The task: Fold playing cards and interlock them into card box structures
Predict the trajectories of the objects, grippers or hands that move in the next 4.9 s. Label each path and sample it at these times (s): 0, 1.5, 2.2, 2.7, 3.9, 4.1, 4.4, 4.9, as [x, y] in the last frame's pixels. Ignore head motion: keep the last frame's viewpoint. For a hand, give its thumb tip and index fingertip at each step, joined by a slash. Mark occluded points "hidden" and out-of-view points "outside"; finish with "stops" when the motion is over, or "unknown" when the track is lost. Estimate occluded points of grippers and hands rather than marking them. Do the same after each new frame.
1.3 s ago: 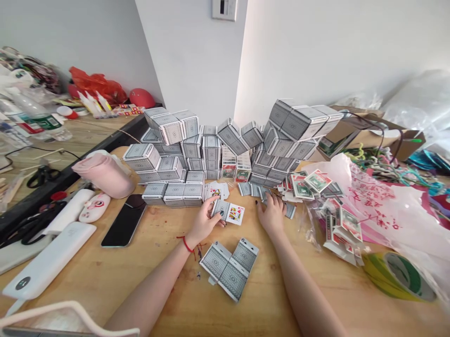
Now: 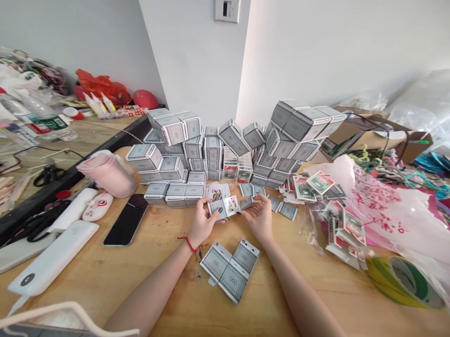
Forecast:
folded grey playing card: hidden [246, 202] [247, 207] [245, 210] [241, 211] [240, 212] [238, 213] [236, 214]
left hand: [220, 211]/[211, 203] [217, 209]/[213, 200] [221, 213]/[222, 204] [220, 214]/[222, 206] [218, 211]/[219, 206] [219, 211]/[220, 207] stops

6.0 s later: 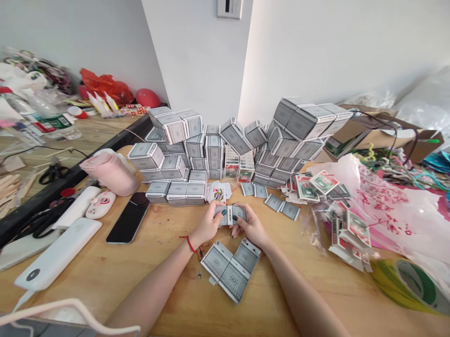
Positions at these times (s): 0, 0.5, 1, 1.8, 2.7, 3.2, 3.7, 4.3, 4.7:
interlocked playing card piece: [224, 215] [224, 213] [223, 215] [222, 216] [218, 212] [215, 210] [215, 210] [223, 221] [222, 223]
folded grey playing card: [239, 214] [238, 211] [238, 211] [237, 209] [226, 201] [223, 199] [223, 198] [229, 205] [228, 207]
queen playing card: hidden hidden hidden [228, 191] [254, 200] [242, 212] [242, 212] [244, 218] [243, 220]
left hand: [223, 212]/[224, 207] [228, 216]/[226, 206] [225, 211]/[222, 208] [224, 212]/[224, 210] [216, 206]/[216, 199] [213, 204]/[213, 198] [212, 203]/[213, 198] [220, 210]/[219, 202] [220, 211]/[221, 202]
right hand: [236, 216]/[236, 207] [237, 215]/[237, 202] [236, 207]/[235, 208] [232, 204]/[235, 209] [255, 211]/[252, 207] [250, 216]/[248, 220] [251, 216]/[249, 221] [248, 214]/[242, 211] [247, 216]/[238, 212]

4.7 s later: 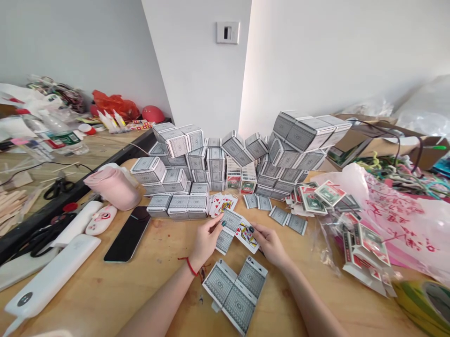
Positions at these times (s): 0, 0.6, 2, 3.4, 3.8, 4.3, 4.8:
queen playing card: [247, 235] [248, 238] [246, 233] [236, 222] stops
folded grey playing card: [278, 215] [278, 215] [278, 215] [276, 215] [269, 215] [277, 214] [255, 222]
red and green card box: [312, 198] [312, 198] [312, 198] [310, 212] [307, 216] [309, 221] [295, 230]
right hand: [251, 231]/[242, 226] [250, 226]/[250, 230] [245, 226]/[247, 231] [274, 219]/[279, 208] [266, 221]/[273, 209] [286, 217]/[278, 208] [254, 230]/[256, 210]

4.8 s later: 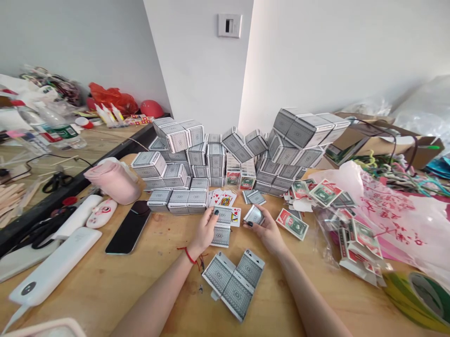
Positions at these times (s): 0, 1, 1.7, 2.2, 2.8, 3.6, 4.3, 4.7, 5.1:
interlocked playing card piece: [221, 233] [220, 232] [220, 232] [220, 231] [221, 232] [226, 242] stops
folded grey playing card: [223, 216] [222, 215] [220, 214] [219, 213] [221, 214] [231, 224] stops
queen playing card: [236, 217] [234, 215] [233, 215] [232, 213] [234, 214] [241, 230] [242, 229] [242, 231] hidden
folded grey playing card: [254, 216] [250, 216] [247, 221] [246, 222] [246, 223] [248, 239] [252, 237] [251, 238] [247, 235]
left hand: [218, 214]/[221, 210] [216, 214]/[217, 208] [215, 213]/[217, 210] [215, 213]/[214, 202] [216, 214]/[215, 203] [226, 222]/[229, 209] stops
right hand: [252, 224]/[255, 205] [256, 219]/[255, 216] [251, 224]/[248, 212] [250, 225]/[247, 213] [251, 224]/[247, 214] [247, 222]/[244, 223] [255, 211]/[254, 226] [247, 212]/[254, 230] [247, 209]/[251, 227]

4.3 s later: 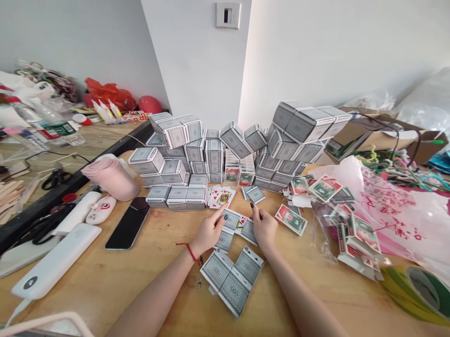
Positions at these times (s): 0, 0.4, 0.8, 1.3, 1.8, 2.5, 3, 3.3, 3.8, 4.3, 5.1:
folded grey playing card: [250, 232] [249, 234] [245, 230] [246, 229] [240, 221] stops
right hand: [253, 207]/[252, 222] [245, 208]/[252, 225] [245, 205]/[250, 223] [249, 203]/[244, 211] [240, 217]/[239, 221] [244, 216]/[246, 222] [243, 215]/[245, 221] [236, 219]/[244, 219] [240, 219]/[249, 218] [240, 219]/[246, 218] [239, 222]/[244, 217]

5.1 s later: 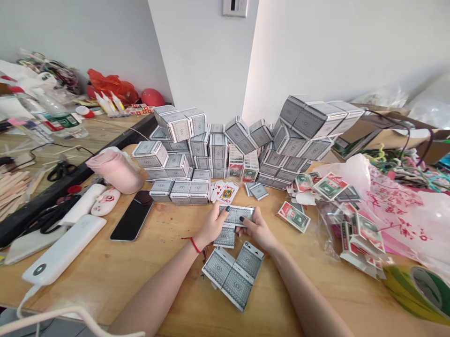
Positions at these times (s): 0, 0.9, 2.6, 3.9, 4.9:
interlocked playing card piece: [226, 233] [230, 199] [230, 200] [229, 204] [223, 198]
red and green card box: [295, 217] [295, 217] hidden [306, 179] [306, 179]
flat grey-backed playing card: [227, 193] hidden hidden hidden [264, 202]

